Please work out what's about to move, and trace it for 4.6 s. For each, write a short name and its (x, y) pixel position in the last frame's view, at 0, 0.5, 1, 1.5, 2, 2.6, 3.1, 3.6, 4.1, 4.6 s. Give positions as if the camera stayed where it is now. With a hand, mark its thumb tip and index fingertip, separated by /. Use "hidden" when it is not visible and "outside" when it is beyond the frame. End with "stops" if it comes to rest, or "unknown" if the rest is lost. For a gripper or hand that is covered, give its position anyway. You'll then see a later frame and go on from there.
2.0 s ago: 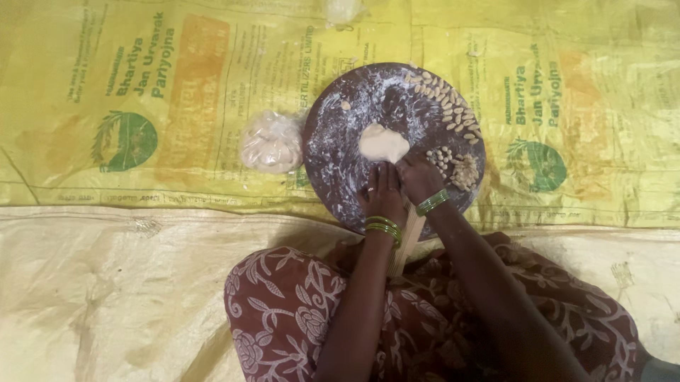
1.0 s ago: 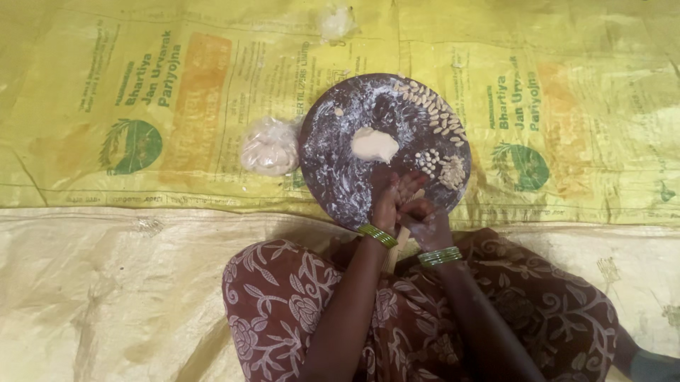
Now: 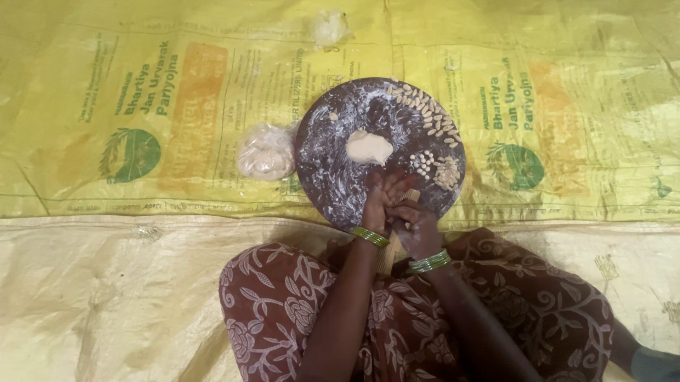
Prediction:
left hand: (373, 173)/(402, 173) (364, 174)/(396, 168) (361, 173)/(394, 167) (360, 173)/(394, 167) (374, 175)/(401, 171) (366, 171)/(396, 167) (363, 175)/(388, 163) (344, 173)/(377, 162) (342, 172)/(376, 158) (351, 175)/(382, 169)
right hand: (394, 216)/(387, 211) (391, 221)/(383, 215) (392, 219)/(386, 217) (386, 218)/(381, 207) (393, 215)/(388, 207) (393, 218)/(388, 210) (382, 227)/(377, 192) (388, 232)/(374, 210) (382, 229)/(368, 210) (384, 237)/(373, 202)

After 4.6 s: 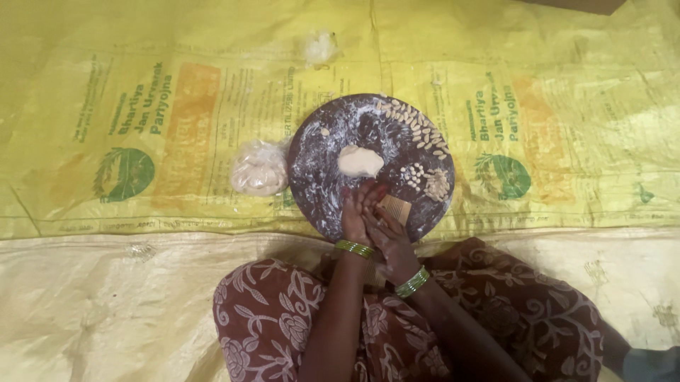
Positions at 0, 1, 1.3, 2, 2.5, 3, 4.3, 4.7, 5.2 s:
left hand: (342, 188)/(373, 181) (355, 195)/(383, 182) (356, 195)/(378, 187) (361, 195)/(390, 191) (346, 188)/(376, 182) (349, 191)/(360, 182) (334, 187)/(372, 175) (334, 185)/(372, 174) (330, 182)/(372, 171)
right hand: (376, 248)/(364, 214) (373, 251)/(366, 230) (380, 247)/(366, 216) (381, 244)/(387, 228) (377, 240)/(369, 232) (391, 250)/(374, 222) (385, 232)/(369, 219) (374, 233)/(373, 222) (386, 226)/(366, 213)

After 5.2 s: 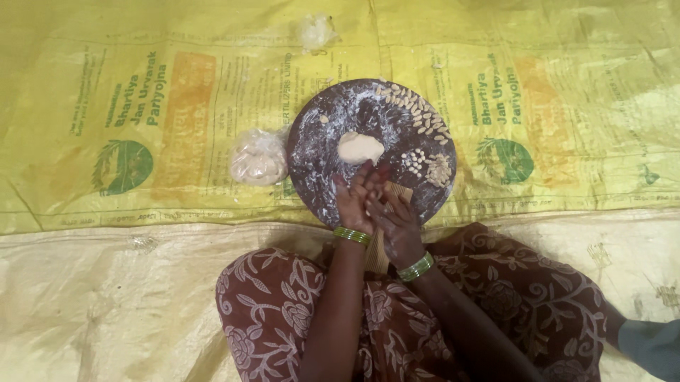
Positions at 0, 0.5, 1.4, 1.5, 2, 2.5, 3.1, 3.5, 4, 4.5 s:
left hand: (329, 172)/(372, 160) (328, 178)/(366, 165) (406, 211)/(409, 202) (407, 211)/(409, 204) (401, 204)/(399, 206) (363, 188)/(363, 191) (359, 153)/(354, 150) (357, 172)/(361, 162) (384, 194)/(371, 192) (368, 183)/(363, 166)
right hand: (387, 215)/(366, 203) (376, 225)/(368, 219) (416, 204)/(409, 206) (420, 210)/(405, 211) (409, 211)/(404, 211) (432, 196)/(427, 203) (422, 196)/(419, 196) (428, 193)/(424, 195) (415, 153)/(418, 146) (394, 171)/(394, 160)

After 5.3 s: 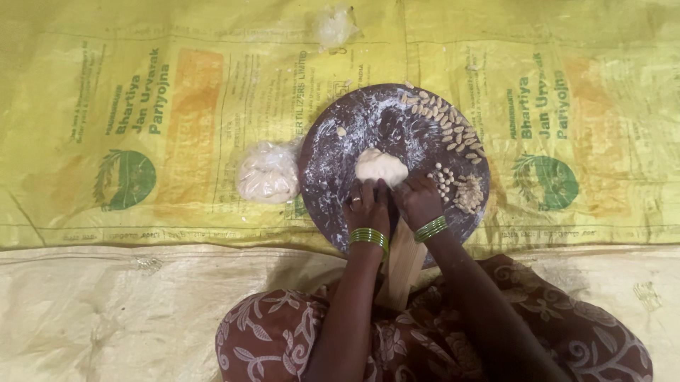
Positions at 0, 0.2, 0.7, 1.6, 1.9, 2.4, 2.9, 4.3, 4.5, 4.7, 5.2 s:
left hand: (381, 200)/(379, 180) (382, 202)/(382, 179) (385, 190)/(408, 188) (350, 195)/(397, 185) (367, 194)/(407, 190) (346, 197)/(408, 190) (339, 200)/(392, 186) (335, 197)/(368, 181) (341, 196)/(373, 184) (349, 188)/(378, 178) (353, 189)/(387, 183)
right hand: (395, 193)/(399, 188) (402, 215)/(401, 212) (413, 258)/(393, 237) (415, 262)/(383, 238) (408, 247)/(391, 228) (403, 254)/(381, 234) (403, 248)/(383, 232) (397, 196)/(400, 186) (391, 187)/(398, 180) (390, 189)/(393, 184) (405, 228)/(405, 217)

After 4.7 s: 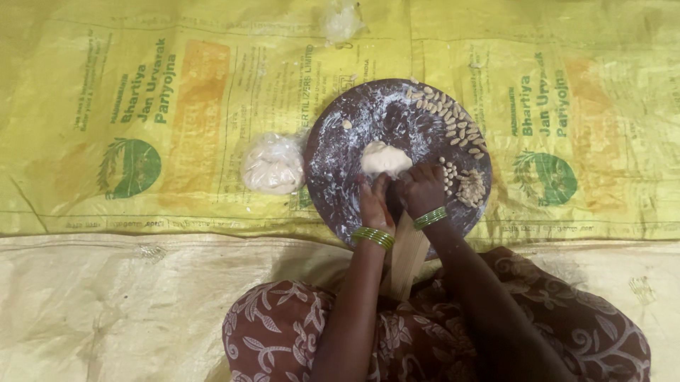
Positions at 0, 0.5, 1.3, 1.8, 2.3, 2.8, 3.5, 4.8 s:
small dough piece: hidden hidden (405, 241) (401, 247) (397, 253) (393, 260) (391, 250) hidden
left hand: (358, 180)/(387, 172) (363, 182)/(397, 177) (364, 195)/(419, 177) (359, 189)/(410, 175) (357, 199)/(409, 180) (352, 208)/(410, 190) (343, 205)/(395, 183) (358, 206)/(410, 189)
right hand: (400, 182)/(403, 177) (416, 219)/(416, 209) (440, 270)/(421, 244) (429, 269)/(401, 241) (430, 280)/(400, 256) (415, 276)/(394, 260) (412, 269)/(395, 248) (429, 289)/(403, 243)

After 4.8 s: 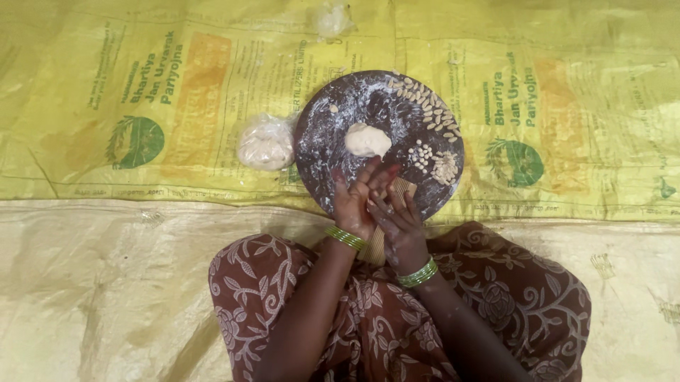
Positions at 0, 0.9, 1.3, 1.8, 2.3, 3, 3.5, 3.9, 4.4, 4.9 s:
left hand: (329, 172)/(377, 159) (327, 175)/(377, 159) (323, 173)/(370, 161) (331, 178)/(358, 161) (323, 175)/(346, 163) (325, 168)/(352, 159) (341, 160)/(363, 152) (334, 160)/(364, 155) (332, 166)/(388, 142) (348, 175)/(399, 158)
right hand: (385, 234)/(366, 201) (379, 224)/(375, 216) (389, 206)/(389, 208) (416, 159)/(421, 155) (377, 161)/(388, 160) (378, 162)/(381, 159) (378, 162)/(380, 161) (396, 176)/(397, 176) (408, 236)/(378, 207) (403, 236)/(387, 215)

